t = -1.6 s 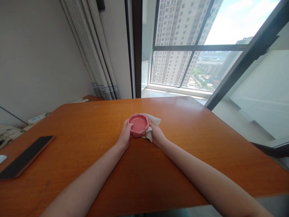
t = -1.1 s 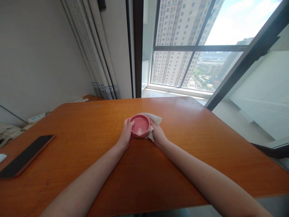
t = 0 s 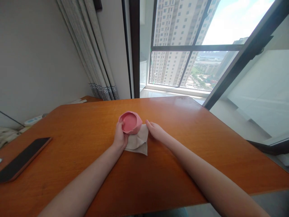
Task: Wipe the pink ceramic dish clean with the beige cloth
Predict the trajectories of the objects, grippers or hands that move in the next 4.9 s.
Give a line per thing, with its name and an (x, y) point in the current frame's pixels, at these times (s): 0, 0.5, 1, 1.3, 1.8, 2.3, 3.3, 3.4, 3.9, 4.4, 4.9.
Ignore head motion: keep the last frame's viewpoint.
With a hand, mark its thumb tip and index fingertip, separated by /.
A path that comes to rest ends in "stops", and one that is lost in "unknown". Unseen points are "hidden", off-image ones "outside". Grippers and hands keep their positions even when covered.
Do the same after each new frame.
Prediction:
pink ceramic dish: (131, 123) (157, 116) (173, 115) (181, 114) stops
beige cloth: (137, 141) (137, 141) (135, 141) (136, 141) (136, 139) (137, 138) (129, 127) (130, 128) (133, 130) stops
left hand: (123, 121)/(125, 119) (141, 129)/(140, 121) (146, 139)/(149, 135) (148, 150)/(151, 138) (146, 148)/(147, 143) (141, 135)/(142, 134) (117, 129)/(117, 129) (118, 131)/(118, 133) (118, 132)/(116, 133) (117, 130)/(115, 129) (117, 129)/(116, 123)
right hand: (142, 124)/(145, 129) (163, 113)/(160, 111) unknown

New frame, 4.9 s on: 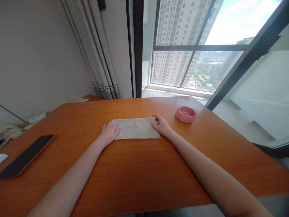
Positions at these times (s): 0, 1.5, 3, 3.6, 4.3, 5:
beige cloth: (136, 128) (128, 127) (181, 135) (206, 137) stops
left hand: (120, 128)/(119, 122) (106, 122)/(104, 122) (133, 131)/(137, 137) (144, 132)/(145, 132) (139, 129)/(141, 131) (138, 129)/(140, 130)
right hand: (153, 124)/(152, 117) (146, 128)/(145, 124) (188, 138)/(189, 141) (150, 132)/(143, 125) (141, 131)/(134, 125) (178, 117)/(182, 117)

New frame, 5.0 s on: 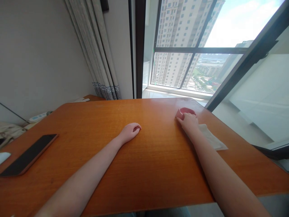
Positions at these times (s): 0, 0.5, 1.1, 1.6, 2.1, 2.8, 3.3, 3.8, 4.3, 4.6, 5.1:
pink ceramic dish: (186, 115) (146, 121) (100, 114) (95, 118) (96, 118) (96, 118) (96, 118) (96, 118) (96, 118) (97, 117) (108, 113)
beige cloth: (209, 137) (209, 137) (209, 137) (201, 138) (141, 142) (80, 147) (72, 148) stops
left hand: (139, 129)/(141, 130) (145, 133)/(148, 125) (108, 119)/(104, 115) (104, 121)/(100, 119) (132, 127)/(134, 121) (86, 148)/(93, 140) (119, 131)/(122, 131) (144, 128)/(144, 128) (130, 119)/(131, 115) (98, 115)/(90, 113) (116, 117)/(112, 118)
right hand: (179, 118)/(183, 118) (145, 131)/(148, 130) (175, 119)/(173, 113) (189, 128)/(187, 127) (146, 128)/(143, 121) (151, 128)/(148, 127) (150, 124)/(147, 122) (145, 127)/(144, 129) (147, 127)/(143, 123) (148, 127)/(143, 124) (151, 119)/(151, 112)

